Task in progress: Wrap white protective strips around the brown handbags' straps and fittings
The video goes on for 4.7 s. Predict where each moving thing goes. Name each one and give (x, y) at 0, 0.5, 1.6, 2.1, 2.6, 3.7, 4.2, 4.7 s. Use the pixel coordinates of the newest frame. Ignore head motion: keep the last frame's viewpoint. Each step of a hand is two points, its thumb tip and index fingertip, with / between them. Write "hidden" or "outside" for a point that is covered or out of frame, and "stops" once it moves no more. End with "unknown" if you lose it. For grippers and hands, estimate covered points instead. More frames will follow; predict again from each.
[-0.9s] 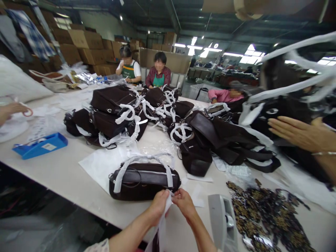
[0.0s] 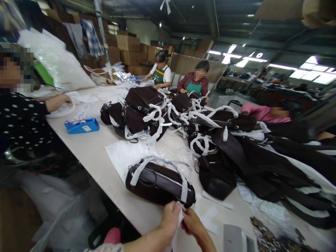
long white protective wrap: (178, 223) (175, 230) (170, 229) (179, 224) (176, 227) (172, 239) (169, 235) (170, 234)
left hand: (180, 203)/(181, 209) (179, 204)/(182, 203) (182, 206)/(181, 213) (185, 198)/(184, 206) (178, 210)/(186, 225) (178, 228)/(181, 230) (175, 224)/(176, 224) (170, 240)/(176, 240)
right hand: (178, 210)/(183, 219) (178, 200)/(173, 204) (182, 209)/(176, 206) (185, 215)/(186, 220) unknown

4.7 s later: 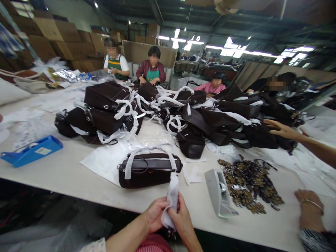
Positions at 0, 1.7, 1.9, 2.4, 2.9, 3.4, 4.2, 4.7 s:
left hand: (171, 204)/(176, 201) (172, 208)/(175, 215) (173, 212)/(175, 214) (174, 213)/(174, 209) (177, 210)/(175, 211) (177, 215)/(175, 213) (178, 211)/(173, 215) (179, 211)/(175, 211)
right hand: (169, 207)/(175, 192) (168, 191)/(170, 190) (167, 192)/(170, 192) (172, 190)/(170, 189) (168, 198)/(169, 198) (169, 199)/(170, 198) (231, 192)/(235, 200) (219, 226)/(223, 240)

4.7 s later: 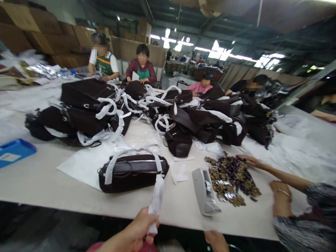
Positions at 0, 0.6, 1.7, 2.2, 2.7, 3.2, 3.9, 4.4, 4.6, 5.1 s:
long white protective wrap: (156, 202) (154, 201) (151, 205) (152, 202) (146, 206) (143, 208) (142, 211) (138, 211) (137, 211) (124, 220)
left hand: (163, 211)/(159, 211) (159, 217)/(160, 217) (149, 201)/(155, 207) (145, 207)/(148, 196) (139, 212)/(132, 199) (136, 222)/(135, 204) (132, 220)/(126, 203) (127, 212)/(129, 215) (125, 213)/(125, 216) (127, 208)/(131, 206)
right hand: (203, 222)/(207, 235) (150, 212)/(155, 219) (149, 214)/(154, 213) (143, 216)/(144, 221) (143, 220)/(139, 214) (145, 209)/(151, 218) (125, 214)/(130, 214) (126, 206)/(124, 201) (125, 205)/(123, 201) (124, 204)/(120, 204)

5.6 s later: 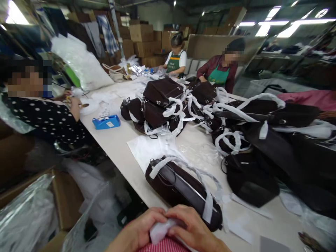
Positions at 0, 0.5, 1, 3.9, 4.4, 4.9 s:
brown handbag with white-wrapped handles: (183, 193) (183, 193) (183, 193) (184, 189) (185, 192) (197, 208)
long white protective wrap: (162, 230) (165, 230) (168, 245) hidden hidden hidden
left hand: (165, 226)/(169, 219) (168, 209)/(176, 222) (168, 244)/(171, 240) (155, 175)/(154, 176) (165, 181)/(163, 146) (233, 179)/(237, 185)
right hand: (170, 235)/(165, 219) (176, 222)/(173, 221) (177, 233)/(171, 229) unknown

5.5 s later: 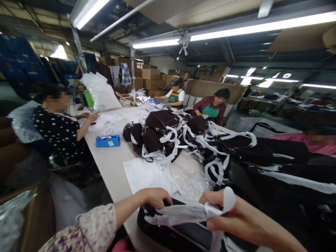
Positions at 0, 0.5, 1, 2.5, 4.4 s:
brown handbag with white-wrapped handles: (181, 230) (173, 204) (186, 214) (181, 200) (178, 200)
left hand: (164, 210)/(171, 210) (181, 231)/(184, 234) (187, 205)/(187, 231) (154, 225)/(145, 235) (186, 241)/(187, 244)
right hand: (203, 222)/(208, 220) (214, 172)/(214, 175) (211, 134)/(208, 133) outside outside

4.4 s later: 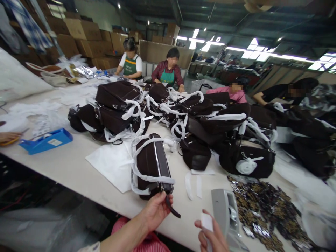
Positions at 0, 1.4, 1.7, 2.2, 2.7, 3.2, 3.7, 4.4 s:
brown handbag with white-wrapped handles: (153, 167) (155, 165) (154, 167) (156, 167) (158, 169) (158, 169) stops
short white protective strip: (207, 228) (182, 231) (182, 231) (172, 217) (184, 220) (198, 242) (191, 225) (192, 220)
left hand: (166, 191)/(166, 193) (167, 191)/(169, 195) (168, 193)/(167, 197) (170, 194)/(168, 200) (174, 198)/(175, 202) (178, 198)/(177, 202) (180, 199)/(178, 203) (190, 219)/(187, 218)
right hand: (199, 222)/(200, 213) (177, 222)/(175, 215) (175, 223)/(173, 219) (166, 219)/(167, 216) (176, 225)/(172, 219) (195, 241)/(192, 245) (184, 218)/(180, 223) (184, 221)/(182, 220)

